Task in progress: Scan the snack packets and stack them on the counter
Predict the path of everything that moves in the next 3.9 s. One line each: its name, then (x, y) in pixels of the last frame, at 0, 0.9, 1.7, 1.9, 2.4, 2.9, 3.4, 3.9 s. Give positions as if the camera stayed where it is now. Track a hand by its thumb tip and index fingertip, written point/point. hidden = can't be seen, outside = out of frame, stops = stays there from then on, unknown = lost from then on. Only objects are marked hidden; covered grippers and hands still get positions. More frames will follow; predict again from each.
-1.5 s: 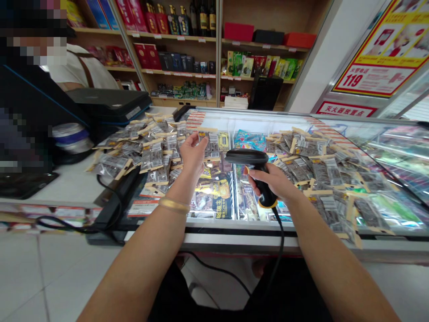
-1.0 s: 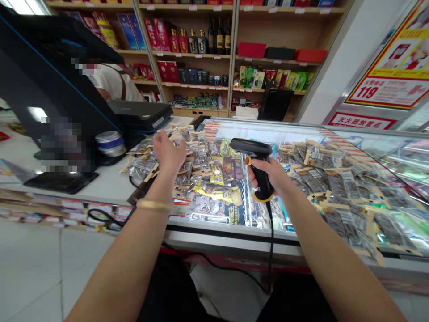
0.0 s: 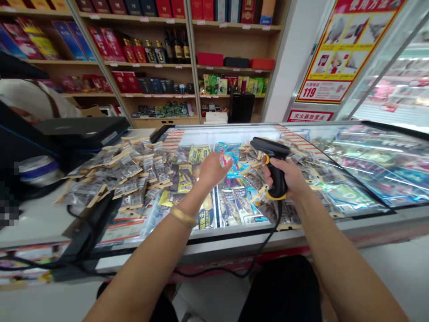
black and yellow barcode scanner: (274, 162) (273, 168) (227, 184) (228, 183) (228, 183) (184, 172) (181, 179) (185, 175)
clear snack packet with tan edges: hidden (212, 162) (188, 167) (189, 167) (189, 168) (132, 159) (124, 168) (128, 165)
left hand: (230, 161)/(224, 156) (217, 161)/(208, 157) (188, 164)/(184, 162) (188, 164)/(184, 162) (191, 164)/(186, 162) (124, 157)/(112, 150) (136, 168)/(122, 163) (140, 165)/(128, 158)
right hand: (267, 160)/(263, 162) (265, 167)/(262, 170) (215, 189)/(223, 192) (216, 188)/(225, 192) (217, 187)/(226, 190) (171, 176)/(181, 179) (169, 180)/(175, 183) (173, 175)/(177, 178)

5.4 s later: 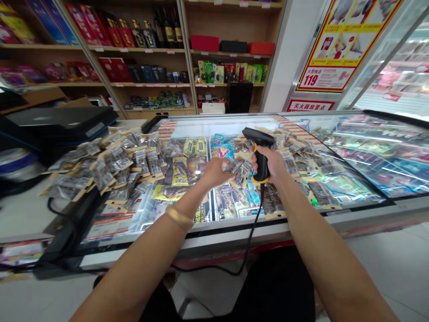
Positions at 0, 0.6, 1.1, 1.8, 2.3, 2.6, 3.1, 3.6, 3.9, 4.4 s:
black and yellow barcode scanner: (261, 150) (229, 155) (222, 170) (222, 171) (188, 154) (184, 166) (218, 149) (262, 155) (263, 156) (259, 162)
clear snack packet with tan edges: (239, 172) (183, 148) (178, 151) (179, 151) (111, 138) (115, 151) hidden hidden hidden hidden
clear snack packet with tan edges: hidden hidden hidden hidden hidden hidden hidden (235, 174) (224, 160) (210, 151)
left hand: (232, 175)/(231, 166) (186, 155)/(181, 148) (182, 156)/(176, 150) (183, 156)/(179, 151) (123, 140)/(107, 128) (125, 154)/(121, 149) (171, 146)/(168, 137) (238, 178)/(224, 169) (231, 167)/(221, 161) (211, 153)/(202, 151)
right hand: (253, 146)/(252, 149) (218, 158)/(222, 161) (210, 174)/(217, 178) (209, 174)/(217, 178) (174, 157)/(182, 158) (170, 168)/(180, 171) (206, 150)/(211, 151) (253, 152)/(255, 154) (254, 154)/(254, 155) (249, 163)/(250, 164)

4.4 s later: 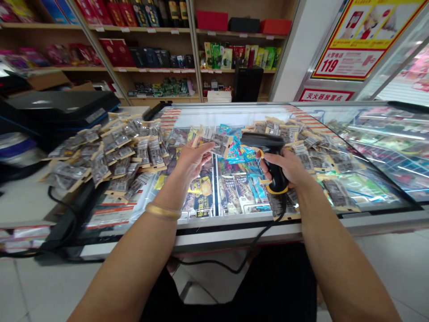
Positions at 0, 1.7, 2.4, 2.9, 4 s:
black and yellow barcode scanner: (270, 156) (205, 147) (187, 150) (270, 148) (277, 145)
clear snack packet with tan edges: (216, 141) (123, 130) (106, 139) hidden hidden
left hand: (217, 144)/(207, 141) (114, 125)/(117, 119) (116, 140)/(102, 129) (187, 136)/(179, 123) (230, 152)/(226, 150)
right hand: (260, 157)/(259, 158) (190, 152)/(198, 153) (170, 151)/(180, 154) (261, 147)/(259, 147) (268, 140)/(268, 144)

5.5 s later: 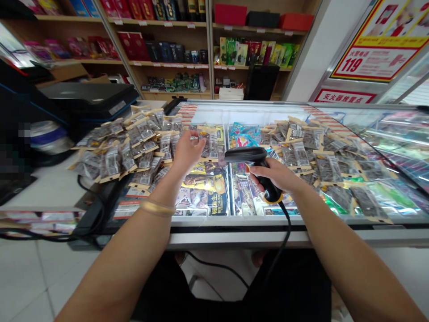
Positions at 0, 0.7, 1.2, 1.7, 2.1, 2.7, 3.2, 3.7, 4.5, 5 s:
black and yellow barcode scanner: (257, 167) (257, 168) (246, 145) (218, 149) (243, 138) (311, 145) (311, 145) (297, 154) (291, 158) (280, 150)
clear snack packet with tan edges: (209, 145) (210, 147) (186, 129) (150, 128) hidden hidden hidden hidden hidden hidden
clear snack packet with tan edges: hidden hidden hidden hidden hidden (275, 167) (258, 151) (241, 138) (238, 135) (222, 129)
left hand: (205, 141)/(201, 137) (207, 143)/(202, 139) (177, 122)/(176, 120) (157, 129)/(152, 120) (191, 125)/(187, 115) (278, 178)/(269, 165) (255, 147)/(249, 143) (242, 139)/(239, 136) (238, 137)/(238, 132) (223, 129)/(221, 124)
right hand: (246, 172)/(250, 174) (245, 173)/(253, 177) (233, 146)/(234, 149) (206, 149)/(209, 152) (233, 138)/(234, 142) (305, 141)/(299, 145) (302, 143)/(296, 146) (287, 155)/(281, 156) (279, 162)/(280, 163) (270, 152)/(267, 153)

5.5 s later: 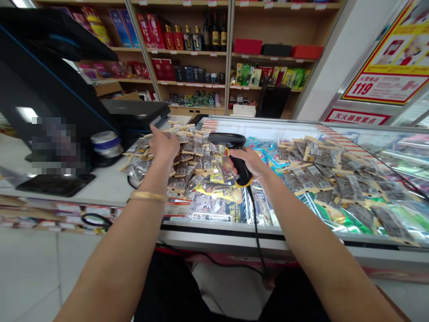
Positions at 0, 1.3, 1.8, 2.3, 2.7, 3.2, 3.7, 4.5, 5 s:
black and yellow barcode scanner: (235, 151) (349, 168) (339, 175) (325, 180) (324, 180) (325, 179) (262, 154) (272, 158) (351, 172)
clear snack packet with tan edges: hidden (294, 175) (276, 156) (273, 155) (272, 155) (270, 154) hidden hidden hidden
left hand: (176, 137)/(162, 125) (296, 187)/(283, 169) (280, 156)/(269, 153) (271, 152)/(267, 151) (270, 152)/(266, 151) (267, 151)/(264, 149) unknown
right hand: (226, 153)/(228, 155) (345, 165)/(334, 166) (333, 174)/(324, 175) (316, 183)/(313, 185) (316, 182)/(314, 185) (316, 180)/(310, 182) (256, 155)/(255, 158) (266, 157)/(262, 160) (348, 168)/(334, 170)

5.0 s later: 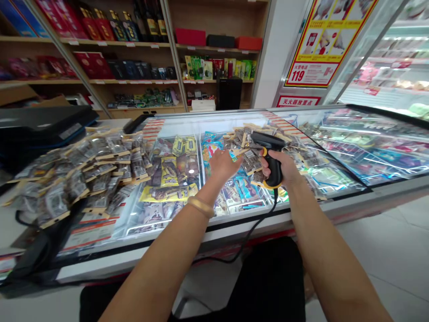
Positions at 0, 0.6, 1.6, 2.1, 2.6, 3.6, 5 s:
black and yellow barcode scanner: (271, 154) (267, 156) (256, 166) (244, 163) (164, 155) (262, 151) (260, 167)
clear snack packet with tan edges: hidden (238, 152) (211, 149) (194, 142) hidden hidden hidden
left hand: (242, 157)/(231, 155) (239, 159)/(230, 147) (212, 150)/(207, 146) (191, 143)/(188, 139) unknown
right hand: (266, 151)/(261, 154) (260, 155)/(258, 157) (248, 171)/(250, 172) (234, 166)/(235, 167) (151, 160)/(161, 161) (254, 151)/(251, 153) (252, 171)/(252, 173)

